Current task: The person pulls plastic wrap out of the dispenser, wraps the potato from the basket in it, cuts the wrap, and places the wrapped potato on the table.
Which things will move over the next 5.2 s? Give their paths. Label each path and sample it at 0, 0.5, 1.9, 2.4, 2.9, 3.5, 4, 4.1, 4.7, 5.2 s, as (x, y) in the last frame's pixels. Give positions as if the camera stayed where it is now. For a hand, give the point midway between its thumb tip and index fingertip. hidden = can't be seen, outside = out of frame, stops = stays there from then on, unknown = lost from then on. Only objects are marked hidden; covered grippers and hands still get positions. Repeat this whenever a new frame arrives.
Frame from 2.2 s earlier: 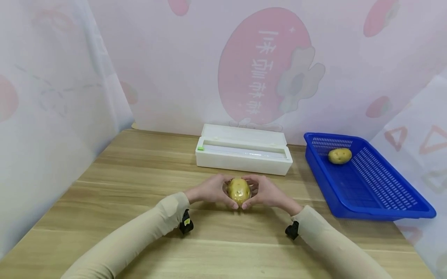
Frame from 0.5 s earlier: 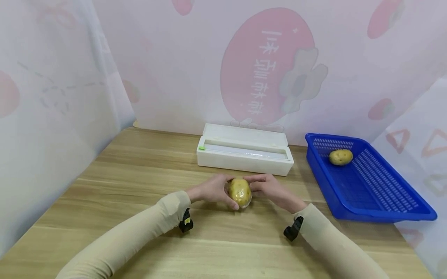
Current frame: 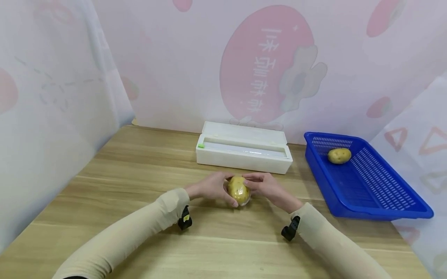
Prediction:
plastic-wrapped potato: (238, 190) (223, 185) (144, 164) (141, 163) stops
left hand: (231, 191) (214, 183) (133, 162) (134, 163) (132, 159) (185, 143) (199, 142) (199, 143) (202, 148) (202, 146)
right hand: (234, 179) (235, 179) (256, 182) (258, 180) (261, 179) (272, 156) stops

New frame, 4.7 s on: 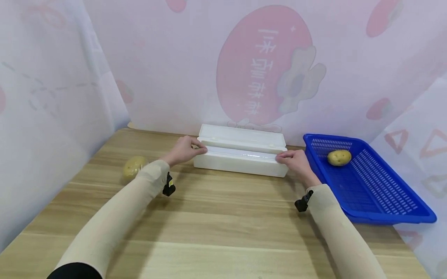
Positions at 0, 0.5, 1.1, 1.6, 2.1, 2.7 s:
clear plastic wrap sheet: (242, 154) (242, 154) (241, 154) (241, 154) (242, 153) (243, 145)
left hand: (199, 151) (199, 149) (198, 150) (198, 149) (199, 145) (197, 136)
right hand: (268, 157) (270, 156) (270, 157) (268, 157) (270, 153) (273, 144)

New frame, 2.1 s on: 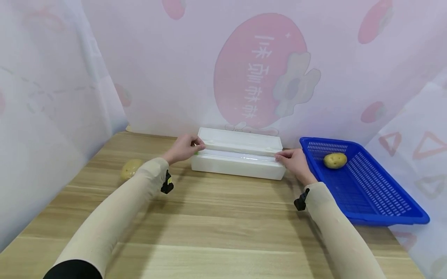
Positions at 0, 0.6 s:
left hand: (196, 148) (195, 139)
right hand: (267, 156) (270, 147)

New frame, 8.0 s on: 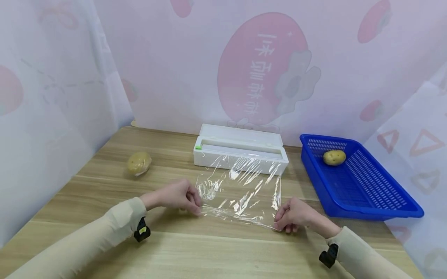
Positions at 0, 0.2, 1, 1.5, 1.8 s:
right hand: (267, 223) (267, 222) (271, 225) (272, 189) (294, 158)

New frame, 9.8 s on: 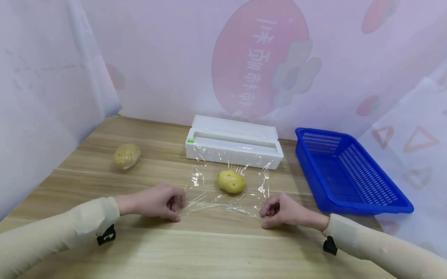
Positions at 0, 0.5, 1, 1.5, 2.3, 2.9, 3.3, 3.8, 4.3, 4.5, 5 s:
clear plastic wrap sheet: (228, 186) (228, 186) (228, 186) (228, 185) (230, 174) (231, 174) (231, 174) (234, 173) (234, 171) stops
left hand: (174, 213) (174, 212) (174, 208) (174, 205) (178, 182) (185, 172) (197, 167) (223, 180) (224, 176) (223, 174) (223, 171)
right hand: (254, 219) (254, 220) (256, 220) (256, 216) (265, 191) (258, 182) (258, 182) (257, 181) (239, 180) (233, 182) (228, 176)

